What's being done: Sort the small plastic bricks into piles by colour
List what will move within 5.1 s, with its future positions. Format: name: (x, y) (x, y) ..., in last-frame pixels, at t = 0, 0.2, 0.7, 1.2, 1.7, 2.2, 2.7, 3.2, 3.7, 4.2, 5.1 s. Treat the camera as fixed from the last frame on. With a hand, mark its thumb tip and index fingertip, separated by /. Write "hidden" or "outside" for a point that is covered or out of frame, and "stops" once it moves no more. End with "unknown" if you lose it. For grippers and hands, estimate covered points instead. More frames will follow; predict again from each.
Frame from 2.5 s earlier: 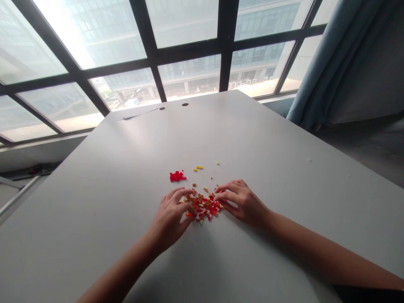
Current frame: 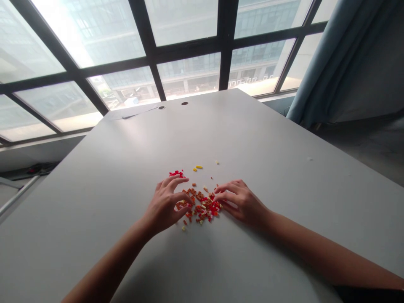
small red brick: hidden (189, 206) (189, 207) (178, 177) hidden hidden hidden hidden hidden hidden hidden
small red brick: hidden hidden hidden hidden hidden (203, 199) (200, 200) (187, 175) hidden hidden hidden
left hand: (188, 205)/(190, 204) (187, 205)/(191, 204) (186, 205)/(187, 205) (177, 177)/(177, 175) (186, 202)/(188, 201) (186, 200)/(188, 199) (182, 198)/(184, 198) (171, 193)/(174, 192) (173, 192)/(175, 192) (173, 187)/(185, 183) (165, 187)/(170, 180)
right hand: (218, 202)/(215, 201) (219, 202)/(215, 201) (218, 202)/(215, 201) (219, 203)/(215, 202) (206, 199)/(205, 198) (205, 201)/(204, 201) (203, 200)/(201, 204) (191, 175)/(186, 177) (200, 190)/(196, 192) (200, 204)/(197, 205) (192, 175)/(192, 175)

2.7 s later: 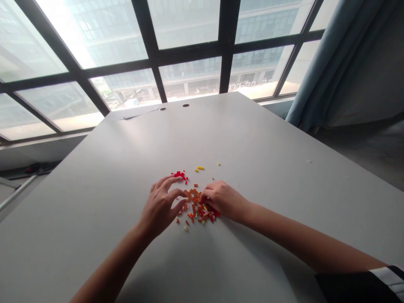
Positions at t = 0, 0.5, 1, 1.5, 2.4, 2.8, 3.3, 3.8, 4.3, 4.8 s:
small red brick: (202, 200) (189, 175) hidden hidden hidden hidden hidden hidden hidden hidden
small red brick: hidden hidden hidden hidden hidden hidden (218, 201) (217, 201) (184, 172) hidden
left hand: (184, 198)/(186, 198) (174, 193)/(176, 192) (176, 192)/(177, 192) (176, 187)/(187, 183) (167, 187)/(172, 180) (161, 190)/(166, 185) (165, 195)/(172, 185) stops
right hand: (205, 200)/(203, 204) (193, 176)/(188, 177) (202, 191)/(198, 192) (202, 205)/(199, 205) (194, 175)/(194, 176) (209, 190)/(208, 192) (220, 201)/(218, 203) (219, 198)/(217, 202) (184, 172)/(182, 173) (230, 198)/(228, 201)

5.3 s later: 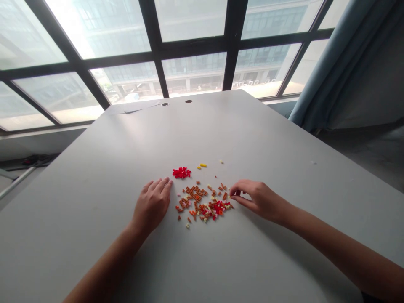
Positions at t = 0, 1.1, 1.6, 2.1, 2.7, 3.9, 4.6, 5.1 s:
left hand: (167, 192)/(173, 182) (166, 192)/(173, 181) (166, 193)/(173, 182) (166, 192)/(173, 182) (167, 192)/(174, 182) (167, 192)/(173, 182) (166, 193)/(173, 183) (174, 200)/(172, 187)
right hand: (232, 197)/(231, 200) (228, 200)/(226, 205) (227, 204)/(225, 208) (209, 181)/(206, 184) (215, 187)/(210, 187) (231, 200)/(229, 204) (204, 175)/(197, 175) (268, 264)/(252, 241)

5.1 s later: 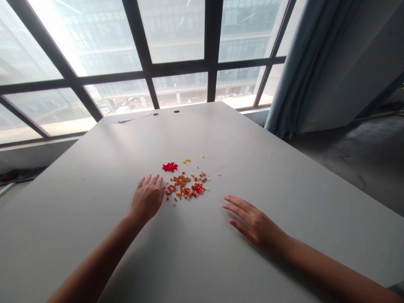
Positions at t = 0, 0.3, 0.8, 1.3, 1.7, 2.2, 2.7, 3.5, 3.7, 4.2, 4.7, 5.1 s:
small red brick: hidden hidden hidden (180, 180) (176, 171) (166, 157) (166, 157) (166, 157) (166, 157) hidden hidden hidden
small red brick: hidden hidden hidden hidden hidden hidden (197, 188) (186, 171) (180, 166) (178, 164) hidden hidden
left hand: (163, 187)/(162, 178) (165, 197)/(164, 187) (174, 193)/(178, 185) (178, 183)/(180, 182) (175, 171)/(175, 172) (165, 165)/(165, 163) (177, 183)/(178, 183) (162, 170)/(168, 166) (162, 166)/(167, 161) (163, 167)/(170, 163) (179, 181)/(183, 181) (178, 184)/(181, 185)
right hand: (232, 220)/(222, 207) (208, 204)/(203, 191) (197, 180)/(196, 180) (193, 178)/(192, 179) (189, 176)/(190, 177) (198, 187)/(197, 189) (197, 187)/(197, 188) (188, 171)/(187, 172) (180, 166)/(179, 167) (179, 164)/(174, 164) (202, 181)/(202, 184) (202, 183)/(201, 185)

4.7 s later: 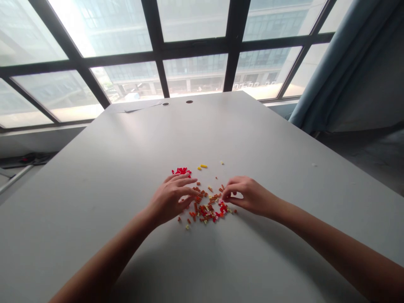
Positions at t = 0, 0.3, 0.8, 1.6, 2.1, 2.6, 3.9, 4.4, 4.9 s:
small red brick: hidden hidden hidden (210, 196) (184, 170) hidden hidden hidden hidden
left hand: (194, 196)/(199, 196) (193, 202)/(196, 202) (189, 201)/(192, 200) (185, 197)/(187, 197) (174, 188)/(178, 188) stops
right hand: (224, 199)/(222, 202) (223, 202)/(220, 203) (221, 204)/(220, 207) (211, 196)/(210, 198) (184, 170)/(182, 171) (205, 201)/(206, 202) (208, 210)/(209, 216) (212, 204)/(211, 205) (212, 210)/(216, 219)

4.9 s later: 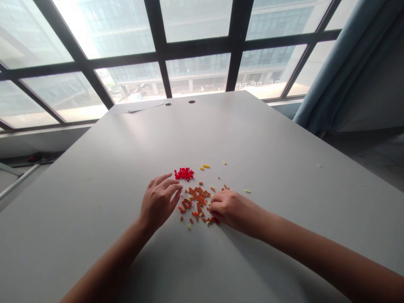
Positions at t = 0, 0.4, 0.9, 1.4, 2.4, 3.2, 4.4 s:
small red brick: hidden (208, 206) (189, 169) (191, 168) hidden hidden hidden
right hand: (214, 210)/(218, 219) (209, 205)/(210, 208) (190, 171)/(188, 171) (192, 168)/(187, 168) (218, 222)/(215, 223) (216, 224)/(218, 223) (215, 183)/(212, 185)

